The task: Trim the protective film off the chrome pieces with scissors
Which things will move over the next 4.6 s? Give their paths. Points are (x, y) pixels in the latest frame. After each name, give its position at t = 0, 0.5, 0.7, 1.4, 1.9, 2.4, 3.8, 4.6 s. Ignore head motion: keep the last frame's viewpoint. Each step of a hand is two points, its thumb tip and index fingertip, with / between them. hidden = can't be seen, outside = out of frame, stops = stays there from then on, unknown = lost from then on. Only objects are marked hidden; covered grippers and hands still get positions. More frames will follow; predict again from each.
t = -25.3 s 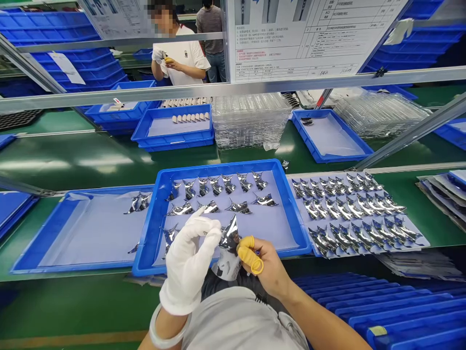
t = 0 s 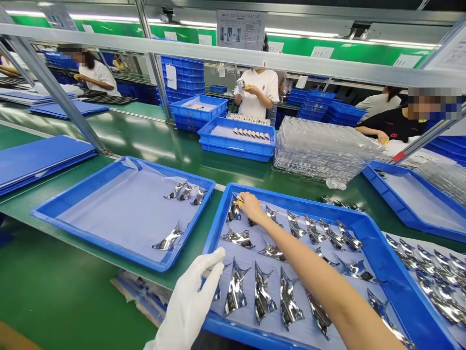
curved chrome piece: (234, 209) (324, 299) (336, 304) (345, 331) outside (352, 324) (361, 345) (355, 347)
small blue-tipped trimming tool: hidden (347, 292) (372, 341) outside outside (384, 342) outside outside
left hand: (219, 266)/(221, 251) (312, 284)/(300, 266) (323, 294)/(305, 276) (289, 286)/(297, 280) (315, 291)/(312, 297) (317, 303)/(294, 266) (312, 297)/(300, 284) (318, 291)/(304, 279)
right hand: (234, 199)/(236, 198) (315, 283)/(312, 281) (344, 317)/(346, 344) (358, 338)/outside outside (348, 323)/(348, 344) outside (350, 338)/outside

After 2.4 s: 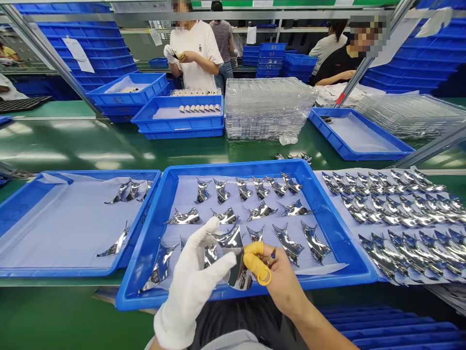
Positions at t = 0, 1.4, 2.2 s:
curved chrome piece: (235, 255) (228, 270) (224, 273)
small blue-tipped trimming tool: (270, 258) (268, 276) (263, 269)
left hand: (223, 247)/(211, 223) (210, 245)/(206, 238) (215, 239)/(210, 232)
right hand: (240, 254)/(246, 270) (237, 275)/(244, 291) (235, 266)/(241, 277)

